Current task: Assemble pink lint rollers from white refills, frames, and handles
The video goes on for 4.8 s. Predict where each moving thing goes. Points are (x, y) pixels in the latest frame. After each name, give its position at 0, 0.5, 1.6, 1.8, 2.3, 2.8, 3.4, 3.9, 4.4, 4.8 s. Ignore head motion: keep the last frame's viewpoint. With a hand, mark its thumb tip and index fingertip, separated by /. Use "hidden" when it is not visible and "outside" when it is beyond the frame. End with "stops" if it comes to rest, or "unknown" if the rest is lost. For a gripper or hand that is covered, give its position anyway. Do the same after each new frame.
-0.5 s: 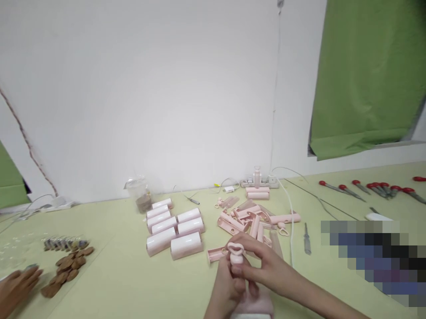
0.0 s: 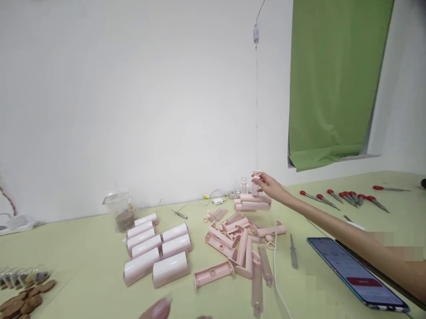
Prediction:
white refill roll: (170, 268) (170, 268) (229, 252) (231, 246) (237, 250) (238, 250) (232, 272) (230, 270) (217, 250) (225, 251)
translucent pink roller cover: (172, 279) (172, 279) (222, 249) (222, 242) (171, 274) (168, 279) stops
right hand: (252, 177)/(251, 179) (250, 187)/(258, 179) (228, 230)/(210, 240) (230, 228)/(215, 235) (228, 232)/(222, 240) (226, 233)/(223, 242) (218, 256)/(218, 274) (221, 245)/(215, 266) (231, 231)/(217, 237) (232, 230)/(220, 233)

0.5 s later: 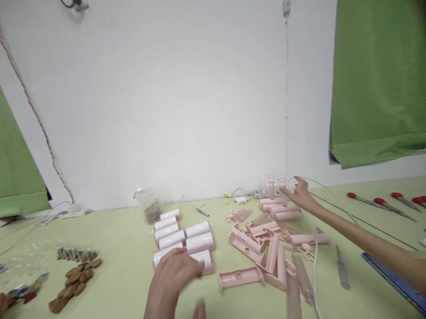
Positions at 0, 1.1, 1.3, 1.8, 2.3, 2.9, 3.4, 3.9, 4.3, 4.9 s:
white refill roll: (198, 261) (259, 258) (260, 252) (269, 258) (271, 258) (265, 282) (263, 280) (246, 255) (256, 258) (237, 272)
translucent pink roller cover: (202, 270) (249, 254) (249, 245) (196, 270) (192, 273) stops
left hand: (193, 271)/(198, 257) (261, 229)/(247, 226) (258, 221)/(243, 224) (188, 260)/(179, 252) (248, 245)/(246, 231) (237, 247)/(244, 241) (237, 251)/(242, 242) (238, 268)/(245, 251) (250, 281)/(257, 268) (224, 236)/(235, 235)
right hand: (280, 187)/(290, 178) (255, 233)/(235, 241) (257, 231)/(239, 237) (255, 236)/(248, 242) (253, 236)/(249, 245) (244, 260)/(245, 279) (248, 248)/(241, 270) (258, 234)/(242, 239) (260, 234)/(245, 235) (246, 309)/(227, 226)

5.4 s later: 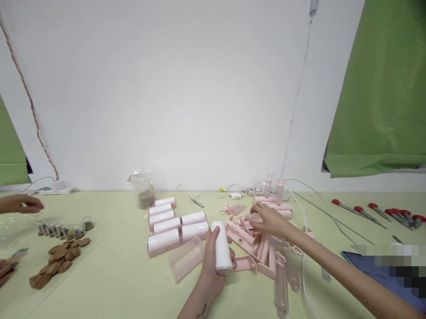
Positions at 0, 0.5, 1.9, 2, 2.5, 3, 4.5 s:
white refill roll: (222, 248) (217, 244) (244, 305) (242, 308) (249, 310) (236, 277) (240, 291)
translucent pink roller cover: (186, 259) (186, 259) (186, 259) (186, 259) (186, 259) (186, 259) (243, 303)
pink roller frame: (256, 219) (269, 207) (257, 311) (256, 315) outside (245, 270) (236, 271)
left hand: (220, 227)/(220, 230) (214, 225)/(212, 224) outside/(251, 278) outside/(247, 276) outside/(262, 290) (249, 297)/(238, 258) (229, 316)/(222, 277)
right hand: (254, 222)/(251, 216) (260, 204)/(264, 207) (270, 315)/(257, 309) (268, 313)/(256, 308) outside/(257, 308) (249, 276)/(242, 270) (226, 278)/(227, 272)

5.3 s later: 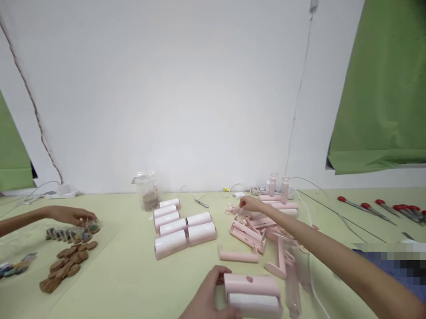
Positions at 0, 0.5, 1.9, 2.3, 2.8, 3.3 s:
white refill roll: (254, 302) (253, 299) (254, 301) (254, 301) (260, 302) (263, 298)
pink roller frame: (252, 284) (252, 283) (253, 284) (253, 284) (264, 286) (261, 286)
translucent pink handle: hidden (242, 206) (249, 262) (251, 262) (253, 262) (255, 259)
left hand: (237, 317)/(231, 274) (237, 317)/(231, 274) outside/(217, 261) (284, 268)/(264, 236) (276, 247)/(261, 261) (277, 249)/(260, 261)
right hand: (237, 205)/(237, 204) (240, 207)/(240, 204) (257, 214)/(260, 220) (294, 231)/(291, 235) (261, 213)/(255, 215) (219, 210)/(219, 207)

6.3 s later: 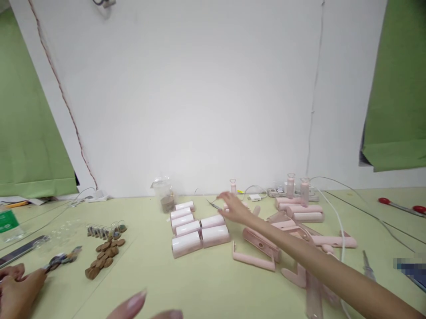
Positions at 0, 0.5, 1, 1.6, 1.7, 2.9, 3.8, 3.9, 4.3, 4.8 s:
white refill roll: (215, 234) (213, 236) (245, 234) (296, 245) (298, 245) (289, 267) (276, 244) (277, 244) (278, 245) (285, 255)
translucent pink roller cover: (216, 241) (213, 243) (240, 233) (266, 228) (260, 224) (232, 276) stops
right hand: (220, 212)/(217, 201) (216, 244)/(212, 229) (244, 219)/(235, 223) (293, 230)/(281, 232) (295, 230)/(282, 231) (275, 242)/(272, 263) (283, 233)/(275, 225) (284, 234)/(276, 226) (289, 233)/(273, 230) (285, 256)/(284, 221)

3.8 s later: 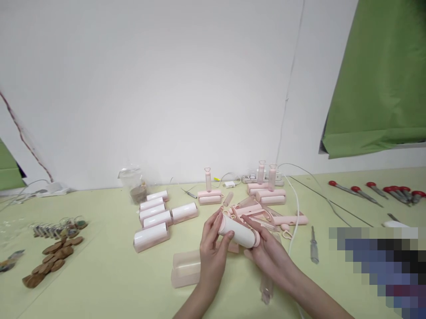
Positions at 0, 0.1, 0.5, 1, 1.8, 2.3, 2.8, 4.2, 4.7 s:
white refill roll: (238, 232) (239, 232) (239, 233) (244, 243) (193, 228) (220, 240) (216, 240) (234, 288) (228, 261)
pink roller frame: (230, 247) (230, 247) (230, 247) (230, 247) (221, 224) (232, 235) (229, 241) (248, 293) (230, 246)
left hand: (228, 233)/(221, 214) (228, 233)/(221, 214) (228, 237)/(220, 218) (249, 262)/(232, 227) (192, 209)/(189, 210) (216, 220)/(208, 216) (232, 230)/(211, 208) (244, 311)/(243, 265) (197, 291)/(184, 232)
right hand: (246, 221)/(241, 212) (247, 221)/(241, 214) (252, 220)/(239, 218) (245, 243)/(249, 208) (221, 223)/(217, 225) (231, 221)/(227, 213) (233, 223)/(229, 205) unknown

